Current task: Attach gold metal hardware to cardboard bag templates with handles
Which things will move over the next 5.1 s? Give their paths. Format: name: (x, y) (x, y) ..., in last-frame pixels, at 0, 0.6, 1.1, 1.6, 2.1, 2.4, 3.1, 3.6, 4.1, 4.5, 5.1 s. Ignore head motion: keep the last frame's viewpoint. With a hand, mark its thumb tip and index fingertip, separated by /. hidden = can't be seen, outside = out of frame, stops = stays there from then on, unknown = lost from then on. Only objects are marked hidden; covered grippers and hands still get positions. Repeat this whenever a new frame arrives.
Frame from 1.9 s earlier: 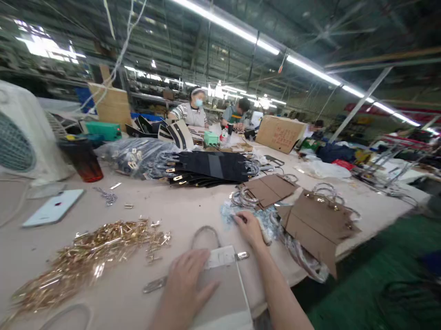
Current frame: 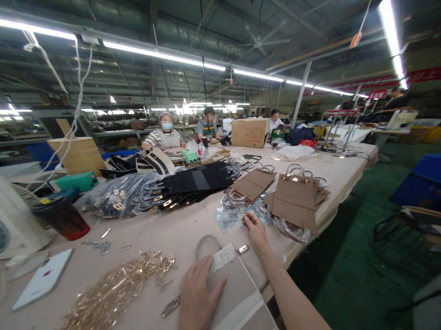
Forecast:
small silver backing plate: hidden hidden hidden (236, 221) (219, 254) (210, 268) (209, 270) (209, 269) (213, 266) (213, 266) hidden
left hand: (218, 276)/(212, 258) (222, 273)/(223, 253) (222, 273)/(217, 259) (222, 274)/(215, 258) (225, 276)/(215, 262) (224, 276)/(214, 264) (221, 274)/(212, 267) (219, 272)/(212, 265) (221, 271)/(213, 258) (222, 273)/(213, 258) (238, 264)/(229, 256)
right hand: (244, 217)/(244, 214) (243, 218)/(243, 213) (238, 222)/(237, 217) (237, 223)/(235, 219) (223, 255)/(221, 252) (214, 265)/(207, 266) (213, 267)/(206, 267) (213, 266)/(206, 265) (244, 224)/(241, 220) (241, 226)/(241, 223) (244, 229)/(242, 225)

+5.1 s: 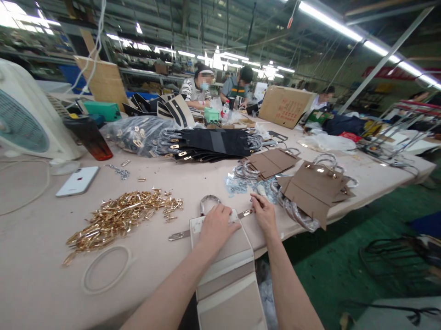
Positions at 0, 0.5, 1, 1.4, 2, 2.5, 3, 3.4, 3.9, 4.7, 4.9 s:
beige bag panel with handles: (225, 273) (225, 273) (225, 273) (225, 273) (225, 273) (225, 273) (225, 273) (225, 273) (225, 273) (229, 286) (229, 279)
small silver backing plate: (251, 195) (253, 200) (240, 216) (233, 219) stops
left hand: (239, 226)/(232, 216) (237, 224)/(233, 221) (236, 222)/(232, 222) (239, 224)/(232, 218) (235, 224)/(232, 215) (236, 225)/(234, 218) (236, 224)/(236, 220) (237, 224)/(236, 220) (237, 223)/(236, 218) (205, 240)/(204, 229) (204, 238)/(203, 228)
right hand: (254, 199)/(251, 195) (254, 200)/(253, 198) (242, 217)/(240, 215) (235, 218)/(231, 215) (234, 218)/(231, 214) (256, 199)/(251, 198) (244, 185)/(242, 185) (253, 185)/(250, 182) (245, 187)/(245, 187) (250, 186)/(247, 185) (250, 187)/(248, 184)

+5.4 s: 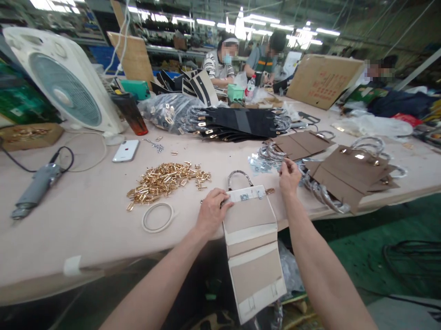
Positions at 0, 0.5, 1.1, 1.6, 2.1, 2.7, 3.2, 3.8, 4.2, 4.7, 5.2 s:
tape-wrapped hand tool: (289, 177) (289, 177) (289, 177) (289, 177) (289, 177) (289, 177) (289, 169) (271, 190) (267, 189) (268, 187) (259, 176)
small silver backing plate: (285, 160) (227, 196) (226, 200) (226, 202) (225, 200) stops
left hand: (232, 203)/(232, 200) (236, 208)/(231, 194) (231, 205)/(229, 194) (230, 206)/(230, 195) (236, 207)/(241, 194) (261, 205)/(263, 195) (261, 202)/(260, 195) (261, 201)/(257, 194) (260, 200)/(256, 194) (261, 201)/(256, 183) (262, 201)/(256, 186)
right hand: (283, 163)/(283, 160) (231, 196)/(227, 195) (229, 198)/(224, 196) (227, 198)/(222, 195) (285, 189)/(283, 183) (281, 170)/(289, 164) (285, 166)/(286, 162) (289, 175)/(282, 185) (277, 174)/(272, 184) (279, 169)/(273, 179) (259, 159)/(259, 169)

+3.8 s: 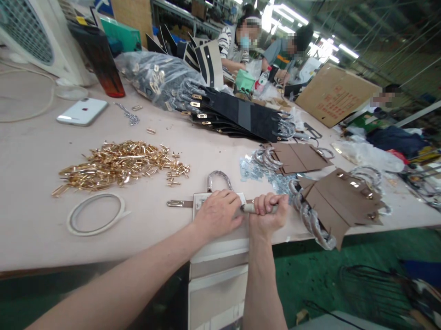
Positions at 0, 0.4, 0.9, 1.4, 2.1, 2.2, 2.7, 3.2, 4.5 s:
tape-wrapped hand tool: (259, 209) (254, 206) (256, 204) (248, 186) (257, 200) (254, 198) (284, 220) (242, 209) (223, 202)
left hand: (243, 217)/(240, 208) (242, 216)/(239, 208) (243, 218)/(242, 194) (244, 218)/(241, 197) (244, 218)/(240, 198) (244, 218)/(240, 199) (236, 217)/(241, 193) (222, 209)/(226, 203) (220, 208)/(223, 205)
right hand: (287, 197)/(274, 207) (272, 192)/(262, 203) (275, 186)/(265, 197) (254, 167)/(250, 179) (271, 181)/(265, 195) (268, 181)/(263, 196) (313, 206)/(302, 218) (272, 195)/(259, 210) (237, 185)/(231, 200)

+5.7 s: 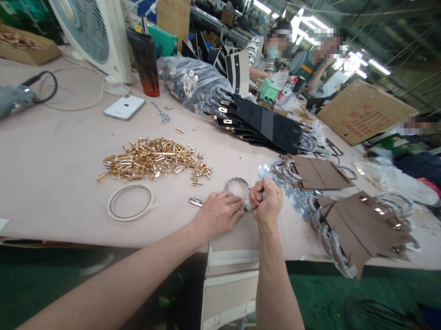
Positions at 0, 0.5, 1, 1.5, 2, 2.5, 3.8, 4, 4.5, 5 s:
beige bag panel with handles: (238, 261) (238, 261) (238, 261) (238, 261) (238, 261) (238, 261) (238, 261) (238, 268) (240, 276) (240, 271)
tape-wrapped hand tool: (255, 202) (259, 209) (254, 208) (265, 213) (252, 217) (258, 207) (255, 216) (272, 234) (267, 241) (252, 241)
left hand: (245, 212)/(245, 208) (247, 224)/(246, 208) (246, 224)/(246, 210) (246, 225)/(246, 208) (245, 224)/(244, 211) (246, 226)/(244, 208) (247, 224)/(246, 211) (246, 227)/(249, 201) (219, 212)/(225, 197) (221, 220)/(230, 210)
right hand: (263, 177)/(258, 191) (271, 190)/(265, 206) (262, 189)/(258, 207) (284, 196)/(275, 211) (266, 203)/(260, 218) (270, 186)/(264, 201) (267, 201)/(261, 218) (306, 223)/(287, 232) (302, 221)/(278, 235) (273, 216)/(259, 231)

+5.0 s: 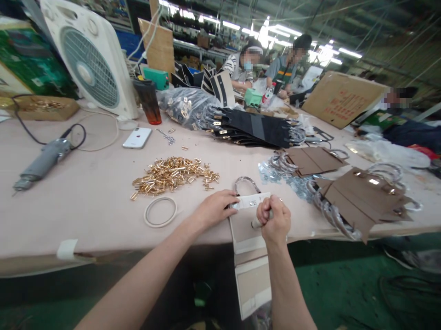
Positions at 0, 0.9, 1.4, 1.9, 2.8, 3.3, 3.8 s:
tape-wrapped hand tool: (263, 218) (261, 217) (260, 218) (260, 218) (242, 209) (234, 201) (233, 195)
right hand: (274, 196)/(266, 211) (265, 194)/(260, 205) (264, 194)/(260, 206) (264, 195)/(260, 206) (256, 199)/(247, 208) (248, 186)/(241, 197) (237, 174)/(232, 186)

